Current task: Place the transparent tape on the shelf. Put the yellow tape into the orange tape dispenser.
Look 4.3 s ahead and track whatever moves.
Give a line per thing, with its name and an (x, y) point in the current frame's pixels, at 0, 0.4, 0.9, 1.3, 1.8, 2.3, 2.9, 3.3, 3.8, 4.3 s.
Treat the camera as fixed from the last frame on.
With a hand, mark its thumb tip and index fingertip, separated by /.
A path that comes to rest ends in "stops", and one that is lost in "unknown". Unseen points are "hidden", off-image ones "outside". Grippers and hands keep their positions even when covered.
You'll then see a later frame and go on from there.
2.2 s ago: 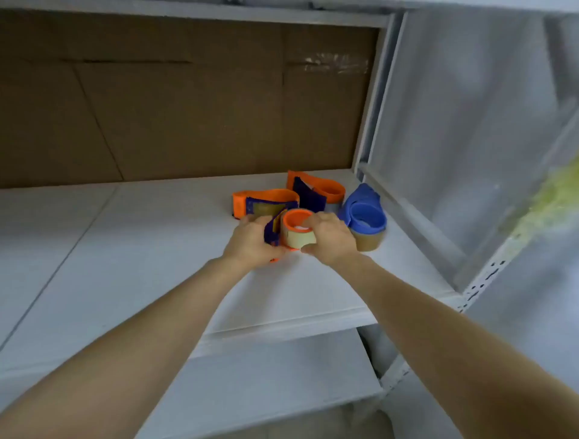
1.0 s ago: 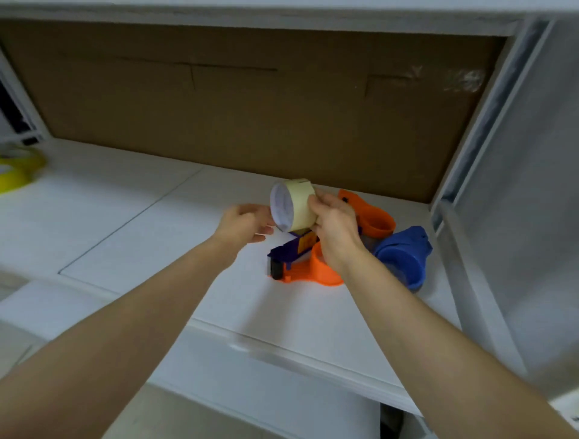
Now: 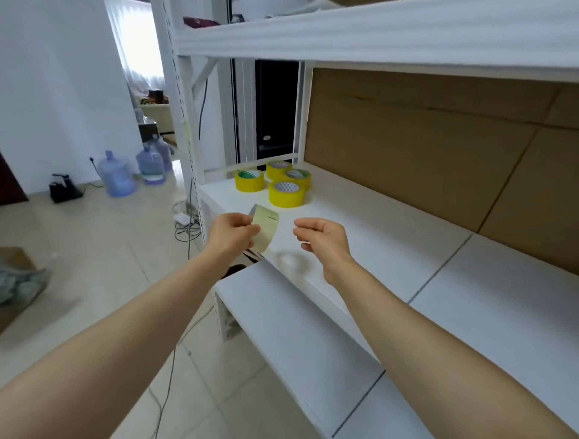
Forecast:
pale transparent tape roll: (262, 228) (240, 191) (246, 184) (256, 187) hidden hidden hidden hidden hidden hidden
yellow tape roll with dotted core: (287, 193) (279, 185) (279, 188) (292, 189) (392, 254) hidden hidden hidden hidden hidden
left hand: (258, 227)/(259, 225) (234, 194)/(237, 194) (239, 186)/(245, 185) (251, 191)/(262, 191) (383, 221)/(385, 243) outside outside outside outside outside
right hand: (296, 232)/(294, 223) (288, 192)/(285, 186) (281, 192)/(286, 189) (305, 182)/(310, 185) (422, 254)/(429, 260) unknown

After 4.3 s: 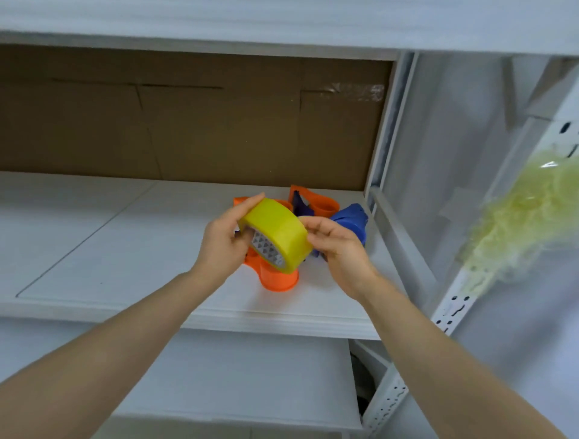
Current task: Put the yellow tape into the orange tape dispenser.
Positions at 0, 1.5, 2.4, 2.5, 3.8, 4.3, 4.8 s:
orange tape dispenser: (271, 272) (262, 246) (260, 223) (262, 223) (264, 228) stops
yellow tape roll with dotted core: (276, 235) (277, 268) (265, 264) stops
left hand: (252, 227)/(262, 191) (251, 248)/(253, 262) (256, 253)/(269, 250) (263, 257)/(272, 254) (267, 246)/(274, 252) (260, 247)/(269, 258) (270, 264)/(279, 256)
right hand: (303, 234)/(293, 223) (288, 239)/(304, 220) (289, 233)/(282, 241) (277, 232)/(269, 244) (269, 277)/(273, 249) (271, 252)/(268, 236) (272, 263)/(269, 244)

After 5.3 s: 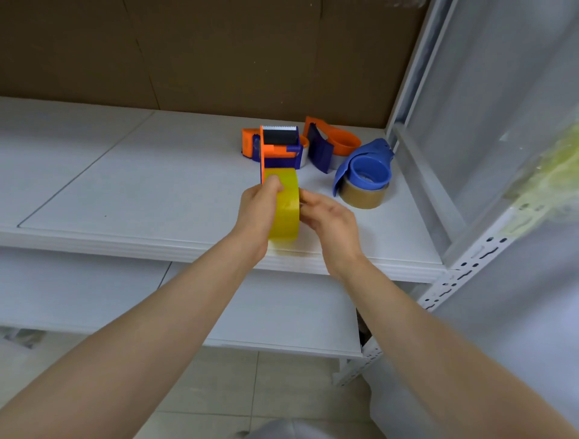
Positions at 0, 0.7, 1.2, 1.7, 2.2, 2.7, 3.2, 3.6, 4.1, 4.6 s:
orange tape dispenser: (280, 159) (287, 159) (282, 159) (283, 154) (277, 149) (280, 153) (279, 153) (279, 152) (274, 153) (269, 152)
yellow tape roll with dotted core: (283, 203) (284, 204) (280, 201) (280, 198) (280, 190) (282, 196) (278, 198) (280, 196) (278, 198) (275, 198)
left hand: (286, 179)/(291, 187) (280, 173)/(291, 187) (287, 188)/(294, 193) (278, 175)/(283, 185) (279, 178)/(289, 185) (281, 187)/(291, 181) (281, 174)/(283, 183) (281, 181)/(289, 185) (274, 186)/(284, 184) (265, 205)/(279, 186)
right hand: (296, 208)/(291, 191) (291, 219)/(297, 194) (291, 194)/(282, 204) (289, 217)/(286, 199) (286, 186)/(279, 178) (297, 173)/(284, 177) (290, 203)/(291, 188) (291, 176)/(282, 179) (287, 196)/(288, 185) (279, 199)/(274, 189)

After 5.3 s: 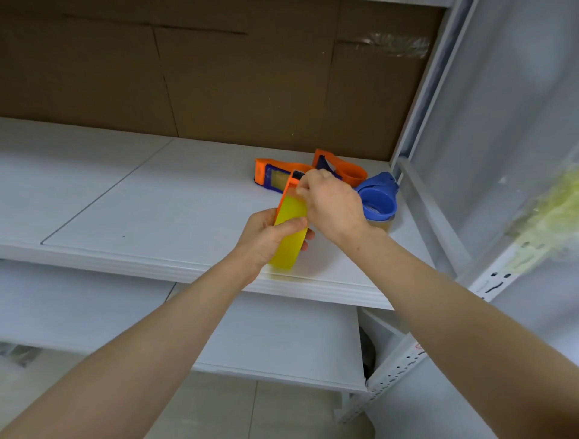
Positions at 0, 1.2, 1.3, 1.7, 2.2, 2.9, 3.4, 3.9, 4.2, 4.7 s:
orange tape dispenser: (291, 189) (302, 200) (303, 200) (299, 199) (304, 200) (308, 202) (294, 208) (292, 205) (292, 206) (297, 204)
yellow tape roll with dotted core: (290, 232) (291, 238) (292, 237) (291, 237) (292, 238) (288, 239) (266, 243) stops
left hand: (306, 220)/(310, 222) (296, 215)/(301, 223) (298, 215)/(302, 226) (296, 211)/(298, 228) (299, 205)/(297, 229) (295, 216)/(300, 226) (298, 188)/(285, 195) (293, 203)/(290, 202) (291, 200)/(287, 198) (298, 204)/(294, 199)
right hand: (304, 189)/(303, 182) (307, 188)/(316, 191) (314, 191)/(320, 193) (306, 178)/(314, 180) (303, 172)/(311, 179) (313, 179)/(318, 180) (292, 171)/(297, 177) (286, 168)/(293, 173) (286, 166)/(293, 170) (295, 168)/(302, 171)

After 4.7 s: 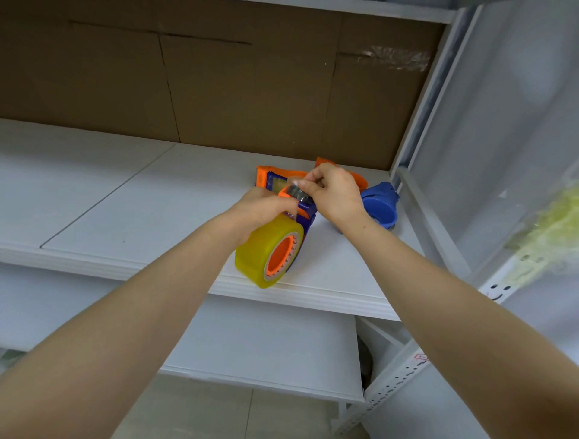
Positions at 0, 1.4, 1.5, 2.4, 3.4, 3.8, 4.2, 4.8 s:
orange tape dispenser: (299, 213) (305, 206) (305, 203) (297, 203) (303, 205) (286, 193) (291, 186) (301, 218)
yellow tape roll with dotted core: (270, 251) (283, 241) (283, 239) (278, 240) (283, 240) (277, 233) (293, 225) (302, 246)
left hand: (300, 213)/(296, 208) (292, 200)/(275, 217) (293, 198)/(279, 217) (274, 199)/(269, 219) (278, 196)/(271, 217) (253, 192)/(253, 211) (249, 191)/(268, 216) (286, 232)/(280, 244)
right hand: (298, 177)/(305, 180) (337, 152)/(341, 154) (338, 156)/(341, 157) (327, 183)/(322, 183) (309, 173)/(306, 188) (282, 210)/(291, 215) (306, 217)/(315, 215) (315, 230)/(323, 223)

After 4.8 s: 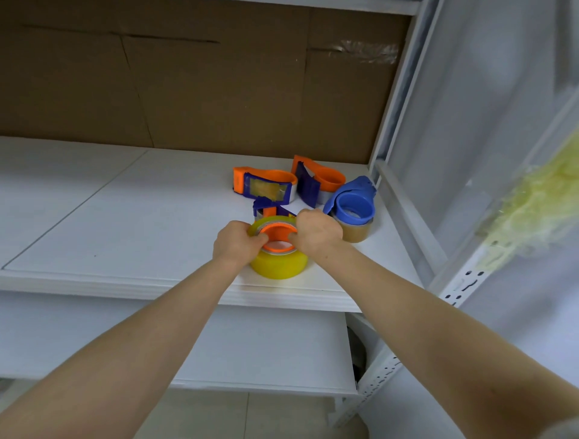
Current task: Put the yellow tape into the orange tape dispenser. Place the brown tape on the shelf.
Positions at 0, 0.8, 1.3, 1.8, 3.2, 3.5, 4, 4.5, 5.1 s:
orange tape dispenser: (273, 220) (286, 232) stops
blue tape dispenser: (353, 201) (349, 187) (359, 186) (368, 197) hidden hidden hidden hidden hidden
brown tape roll: (354, 229) (344, 204) (350, 201) (296, 183) outside outside outside outside outside
left hand: (265, 234)/(258, 246) (296, 199)/(294, 191) (338, 183)/(329, 186) (273, 166)/(275, 168) outside outside outside outside outside
right hand: (293, 229)/(302, 221) (336, 208)/(343, 201) (343, 195)/(337, 192) (359, 222)/(356, 223) outside outside outside outside outside

